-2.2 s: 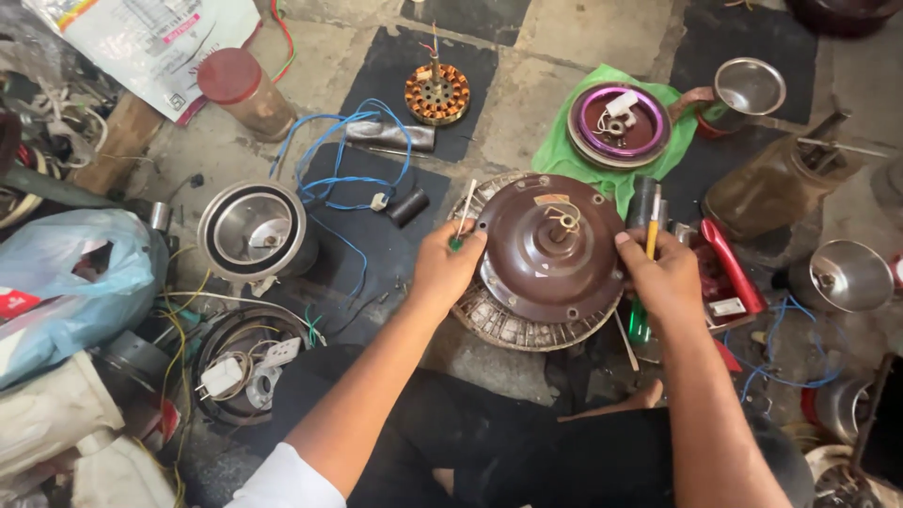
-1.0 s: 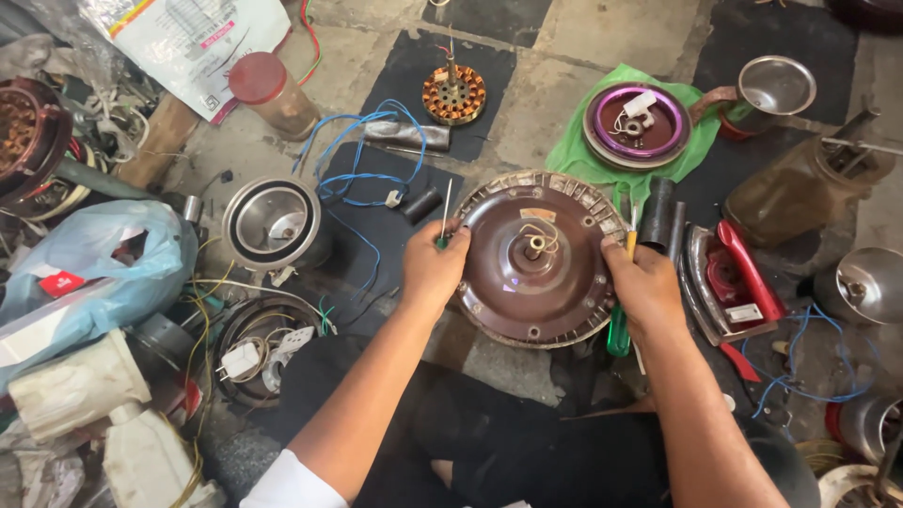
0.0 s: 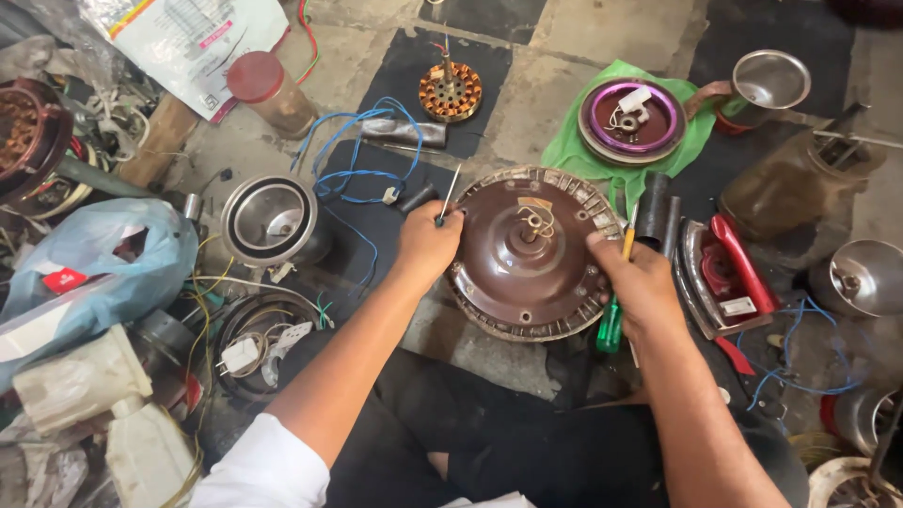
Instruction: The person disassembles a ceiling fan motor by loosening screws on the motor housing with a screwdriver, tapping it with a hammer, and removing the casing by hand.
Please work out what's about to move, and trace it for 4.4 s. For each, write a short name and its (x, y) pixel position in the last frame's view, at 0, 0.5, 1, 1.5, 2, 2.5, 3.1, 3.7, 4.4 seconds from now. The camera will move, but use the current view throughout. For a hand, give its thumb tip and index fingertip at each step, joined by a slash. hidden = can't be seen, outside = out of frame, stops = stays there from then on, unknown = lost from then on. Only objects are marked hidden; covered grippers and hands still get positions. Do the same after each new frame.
brown ceiling fan motor casing: (528, 254) (519, 251) (519, 251) (510, 251) (513, 257) (517, 257) (510, 248) (524, 252) (521, 251)
small green-handled screwdriver: (443, 214) (426, 212) (403, 257) (414, 250) (425, 243) (423, 234) (421, 226) (436, 233) (440, 220)
large green and yellow screwdriver: (618, 292) (622, 274) (626, 286) (687, 293) (630, 288) (699, 297) (644, 328) (583, 350) (583, 350)
left hand: (458, 215)/(453, 212) (435, 217)/(439, 213) (407, 259)/(413, 246) (413, 252)/(411, 254) (414, 249)/(410, 248) (415, 243)/(415, 240) (426, 229)/(434, 234) (456, 228)/(453, 219) (461, 219)/(448, 211)
right hand: (598, 240)/(596, 251) (618, 271)/(621, 257) (622, 286)/(623, 269) (623, 284)/(614, 266) (628, 295)/(625, 273) (633, 292)/(633, 293) (631, 300)/(643, 298) (585, 230)/(593, 228) (581, 233)/(590, 231)

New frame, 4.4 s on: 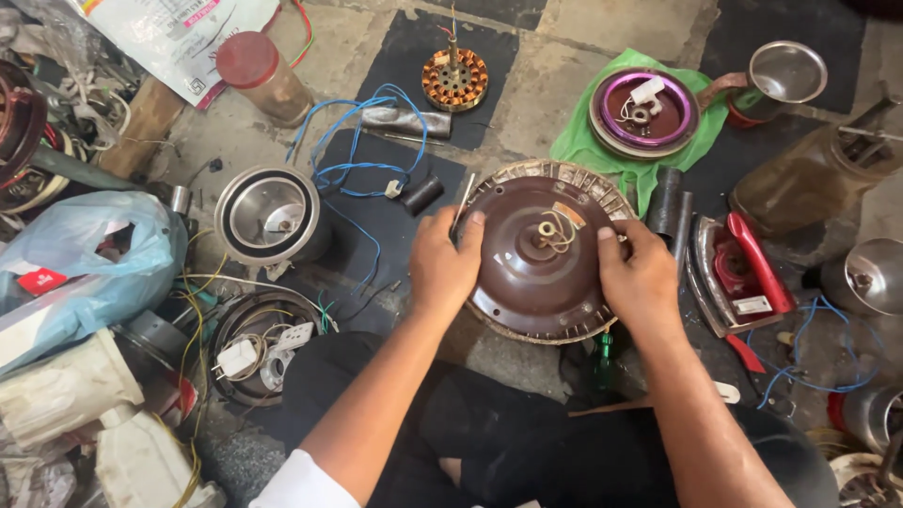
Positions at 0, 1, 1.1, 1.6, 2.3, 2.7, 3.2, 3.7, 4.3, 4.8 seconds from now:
small green-handled screwdriver: (457, 217) (452, 227) (452, 226) (461, 201) (461, 200) (461, 200) (463, 200) (464, 199) (468, 201) (476, 206)
left hand: (480, 217)/(465, 208) (470, 218)/(466, 212) (469, 217)/(465, 211) (491, 199)/(476, 202) (494, 195)/(488, 199) (493, 194)/(487, 198) (494, 195)/(489, 199) (495, 195)/(491, 200) (497, 199)/(490, 196) (488, 204)/(480, 197)
right hand: (606, 233)/(613, 229) (620, 230)/(618, 227) (621, 229)/(618, 226) (616, 230)/(616, 210) (566, 235)/(568, 225) (556, 249)/(560, 222) (598, 232)/(594, 233) (553, 257)/(569, 225) (592, 240)/(597, 216) (627, 227)/(620, 230)

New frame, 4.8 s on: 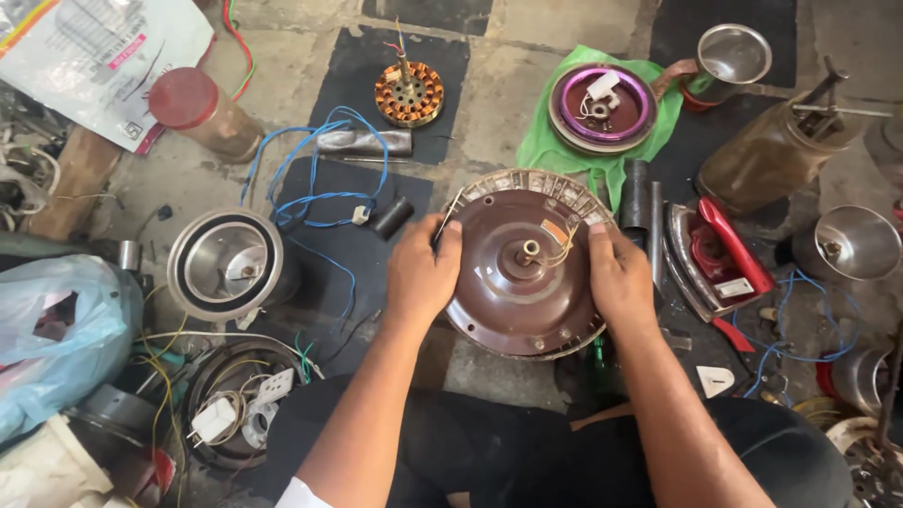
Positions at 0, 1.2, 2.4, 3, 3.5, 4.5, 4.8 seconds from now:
small green-handled screwdriver: (443, 226) (432, 229) (421, 223) (404, 265) (402, 264) (418, 253) (423, 250)
large green and yellow screwdriver: (598, 356) (598, 356) (598, 356) (627, 308) (650, 269) (722, 248) (657, 280)
left hand: (456, 222)/(446, 215) (456, 232)/(442, 227) (456, 230)/(446, 234) (397, 280)/(401, 261) (416, 267)/(398, 274) (415, 256)/(414, 260) (419, 258)/(409, 262)
right hand: (598, 228)/(591, 229) (604, 264)/(597, 259) (577, 236)/(585, 248) (570, 316)/(586, 304) (651, 268)/(658, 253) (661, 259)/(624, 245) (617, 271)/(604, 246)

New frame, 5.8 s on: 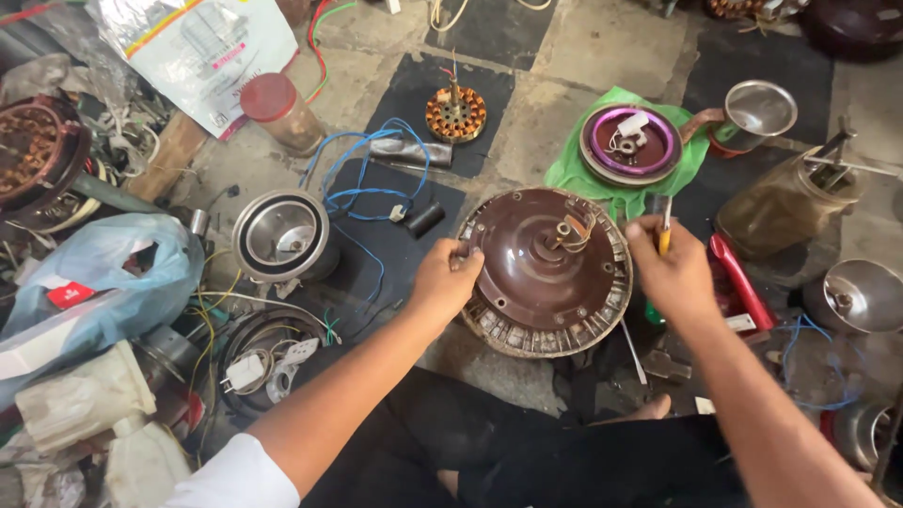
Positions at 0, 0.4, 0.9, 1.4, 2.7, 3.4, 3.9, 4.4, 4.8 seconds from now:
small green-handled screwdriver: (459, 258) (465, 258) hidden hidden (446, 206) (446, 210) (450, 211) (444, 255) (452, 254)
large green and yellow screwdriver: (659, 271) (633, 284) (631, 276) (626, 289) hidden hidden hidden hidden hidden
left hand: (480, 256)/(472, 254) (477, 263)/(465, 245) (474, 273)/(465, 248) (478, 260)/(464, 230) (463, 209)/(467, 194) (458, 214)/(466, 201) (460, 217)/(471, 204) (439, 260)/(444, 251) (445, 255)/(448, 252)
right hand: (631, 239)/(633, 238) (619, 243)/(619, 254) (609, 230)/(606, 240) (610, 240)/(604, 248) (622, 277)/(626, 278) (617, 278)/(618, 264) (602, 274)/(605, 273) (610, 271)/(611, 269) (611, 276)/(614, 276)

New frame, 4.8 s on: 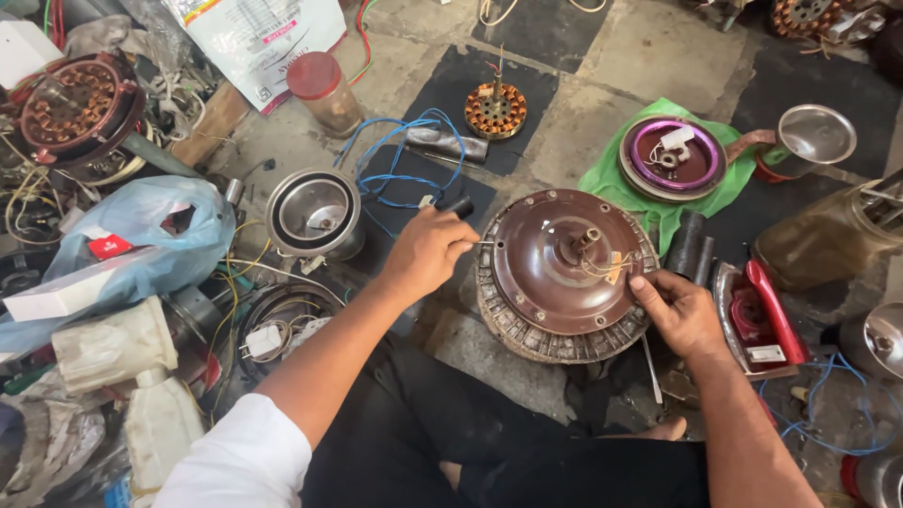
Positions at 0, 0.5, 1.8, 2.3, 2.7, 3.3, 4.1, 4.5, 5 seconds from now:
large green and yellow screwdriver: hidden (713, 312) (765, 264) (718, 241) (691, 275) (631, 293) stops
left hand: (468, 243)/(471, 241) (471, 246)/(477, 244) (513, 254)/(506, 227) (512, 259)/(510, 227) (511, 260)/(511, 226) (514, 265)/(511, 227) (518, 319)/(505, 224) (511, 317)/(504, 223) (514, 319)/(505, 230)
right hand: (635, 283)/(637, 284) (624, 296)/(647, 287) (631, 298)/(654, 310) (630, 305)/(654, 311) (659, 309)/(664, 327) (671, 280)/(675, 267) (646, 243)/(656, 255) (643, 241)/(653, 256) (652, 240)/(658, 259)

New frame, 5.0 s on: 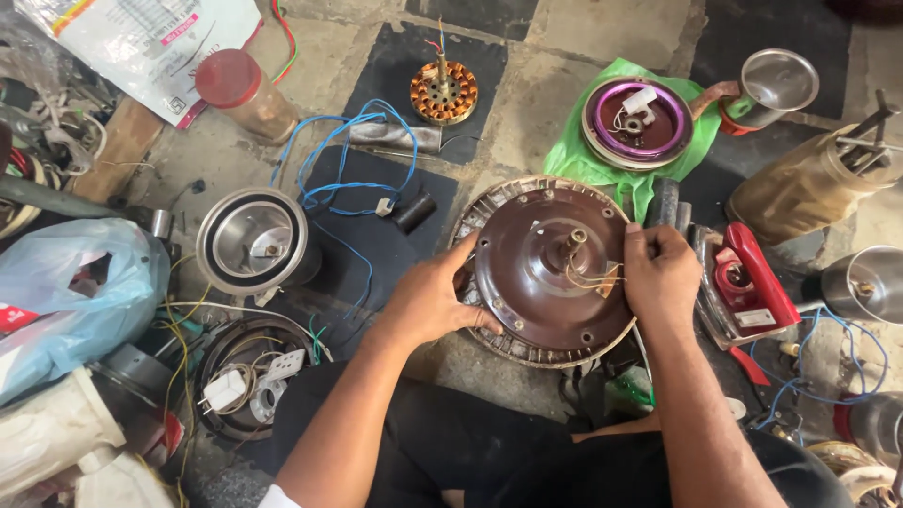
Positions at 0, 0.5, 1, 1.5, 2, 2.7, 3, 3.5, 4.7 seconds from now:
brown ceiling fan motor casing: (556, 271) (558, 268) (560, 270) (560, 226) (552, 246) (553, 249) (556, 248) (564, 253) (575, 254)
left hand: (498, 335)/(475, 232) (441, 297)/(420, 246) (512, 224)/(484, 218) (543, 222)/(478, 175) (533, 220)/(489, 208) (488, 211)/(487, 195) (492, 208)/(489, 196) (543, 248)/(525, 176) (585, 258)/(578, 192)
right hand: (633, 226)/(639, 243) (641, 225)/(645, 237) (626, 226)/(642, 243) (596, 231)/(639, 213) (605, 231)/(620, 220) (634, 232)/(637, 220) (640, 230)/(637, 224) (718, 234)/(709, 233) (688, 316)/(675, 305)

